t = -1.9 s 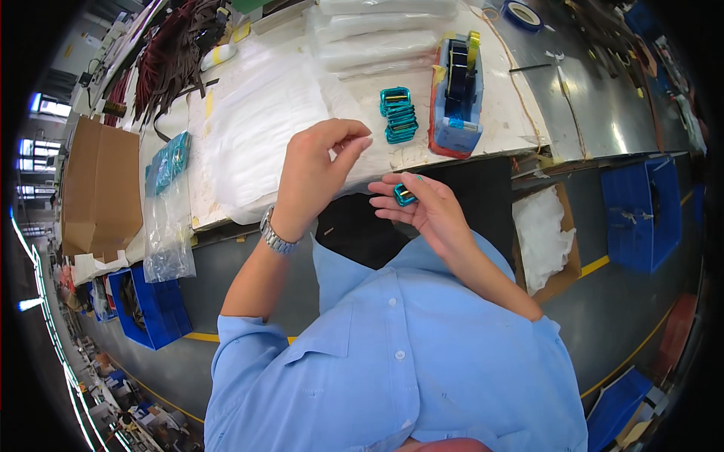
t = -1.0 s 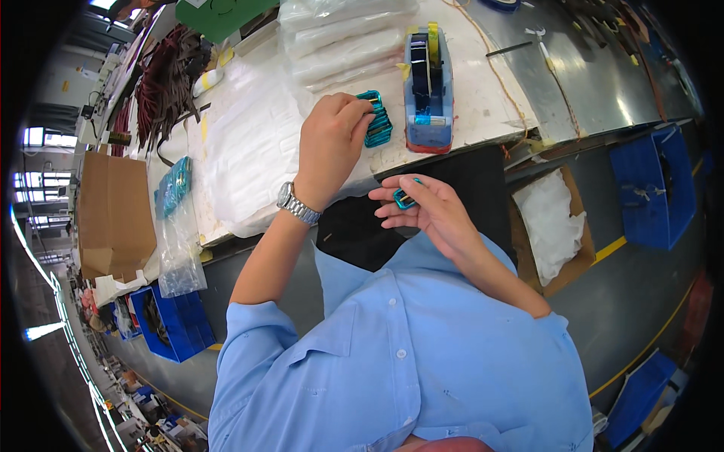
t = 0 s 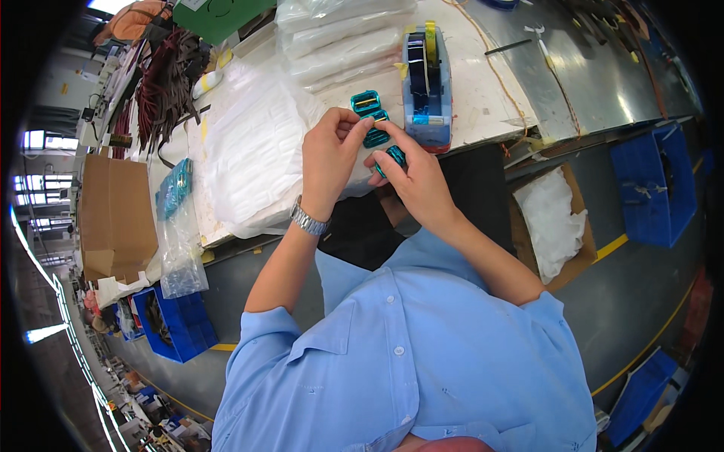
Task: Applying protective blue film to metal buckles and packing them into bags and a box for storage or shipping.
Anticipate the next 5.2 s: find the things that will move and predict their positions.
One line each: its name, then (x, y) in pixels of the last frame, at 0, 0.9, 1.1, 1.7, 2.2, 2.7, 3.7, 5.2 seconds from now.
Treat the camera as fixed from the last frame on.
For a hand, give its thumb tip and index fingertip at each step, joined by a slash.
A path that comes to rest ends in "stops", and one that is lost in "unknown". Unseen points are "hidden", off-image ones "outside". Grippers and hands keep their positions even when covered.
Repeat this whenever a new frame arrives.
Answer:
small stack of blue-filmed buckles: (390, 160) (407, 184) (408, 185) (403, 195) hidden hidden hidden hidden
long stack of blue-filmed buckles: (376, 130) (378, 131) (381, 136) (381, 143) (411, 207) (380, 223) (251, 260) hidden
left hand: (367, 120)/(359, 120) (380, 137)/(362, 133) (381, 144)/(367, 133) (389, 160)/(380, 130) (408, 226)/(401, 192) (382, 244)/(360, 222) (256, 272)/(221, 263) (184, 207)/(170, 210)
right hand: (377, 155)/(375, 126) (403, 169)/(386, 166) (405, 169)/(388, 171) (404, 177)/(387, 184) (418, 161)/(385, 177) (367, 191)/(342, 191) (209, 242)/(225, 246) (196, 268)/(192, 265)

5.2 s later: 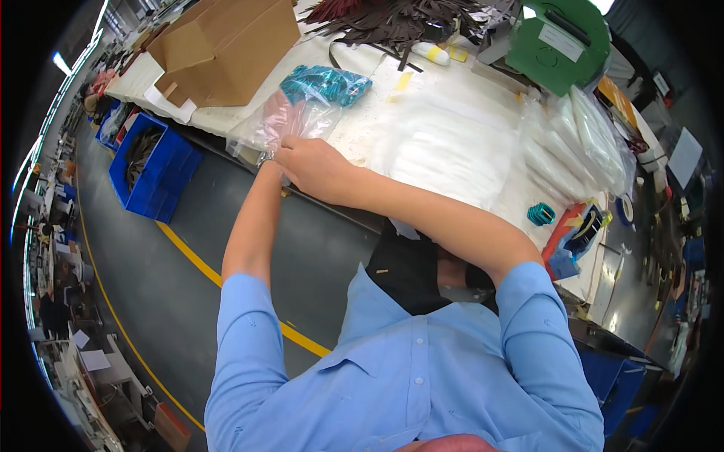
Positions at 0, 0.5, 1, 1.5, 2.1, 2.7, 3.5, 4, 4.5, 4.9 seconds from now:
stack of blue-filmed buckles: (541, 214) (541, 214) (531, 208) (528, 217) (441, 156) (456, 232) (396, 243) hidden hidden hidden
white paper sheet: (450, 153) (450, 153) (450, 153) (450, 153) (455, 166) (528, 362) (524, 351) hidden hidden hidden
clear plastic bag of blue buckles: (308, 102) (305, 111) (305, 111) (305, 111) (305, 111) (305, 111) (305, 111) (291, 111) (301, 106) (306, 100)
left hand: (298, 104)/(284, 92) (247, 193)/(253, 187) (537, 205)/(531, 189) (527, 226)/(530, 205) (440, 163)/(434, 140) (447, 238)/(445, 213) (394, 237)/(394, 224) (254, 152)/(251, 153) (310, 126)/(306, 109) (328, 121)/(318, 107)
right hand: (287, 170)/(285, 163) (444, 265)/(440, 254) (469, 297)/(461, 289) (489, 290)/(487, 280) (480, 185)/(502, 159) (516, 381)/(519, 383) (506, 356)/(512, 358) (424, 298)/(415, 281) (273, 185)/(260, 139) (285, 167)/(284, 136)

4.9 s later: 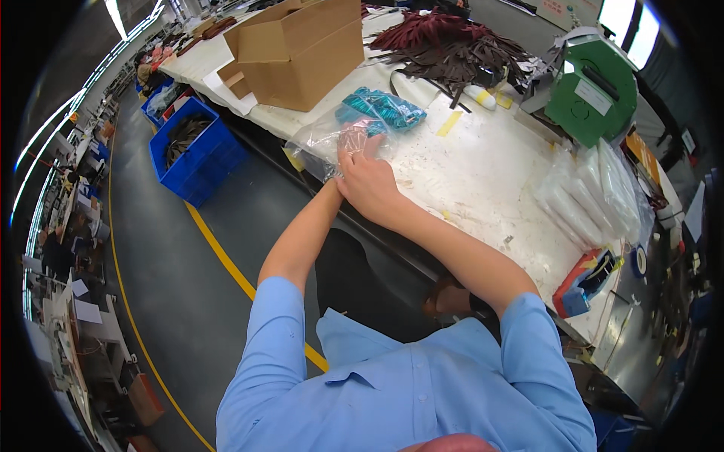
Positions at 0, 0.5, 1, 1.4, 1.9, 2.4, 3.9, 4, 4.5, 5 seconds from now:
clear plastic bag of blue buckles: (362, 124) (360, 127) (352, 133) (359, 127) (369, 118) (366, 126) (377, 117) (383, 121) (393, 124) (384, 52)
left hand: (379, 147)/(372, 132) (374, 134)/(359, 120) (344, 160)/(341, 142) (352, 183)/(341, 155) (342, 139)/(336, 138) (332, 133)/(335, 141) (349, 132)/(368, 115) (356, 135)/(374, 118) (383, 128)/(389, 125) (365, 44)/(371, 50)
right hand: (337, 179)/(342, 150) (354, 185)/(360, 180) (393, 151)/(371, 130) (364, 144)/(370, 143) (363, 146)/(375, 145) (353, 163)/(349, 145) (372, 150)/(369, 129) (379, 154)/(374, 130) (405, 146)/(396, 117) (408, 37)/(402, 46)

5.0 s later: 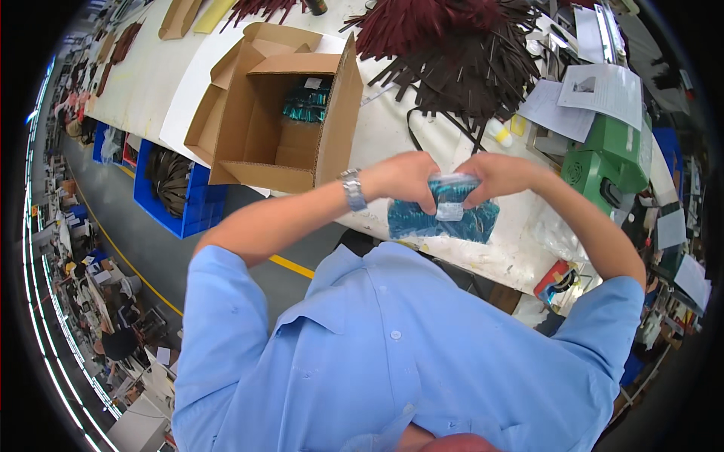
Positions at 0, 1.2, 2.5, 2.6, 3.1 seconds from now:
clear plastic bag of blue buckles: (443, 211) (302, 155) (292, 108) (286, 108) hidden
left hand: (427, 208)/(426, 192) (283, 159)/(300, 146) (293, 138)/(296, 137) (291, 135)/(295, 134) (416, 205)/(414, 204)
right hand: (469, 204)/(457, 188) (318, 153)/(315, 155) (412, 252)/(411, 247) (414, 254)/(413, 249) (473, 308)/(471, 304)

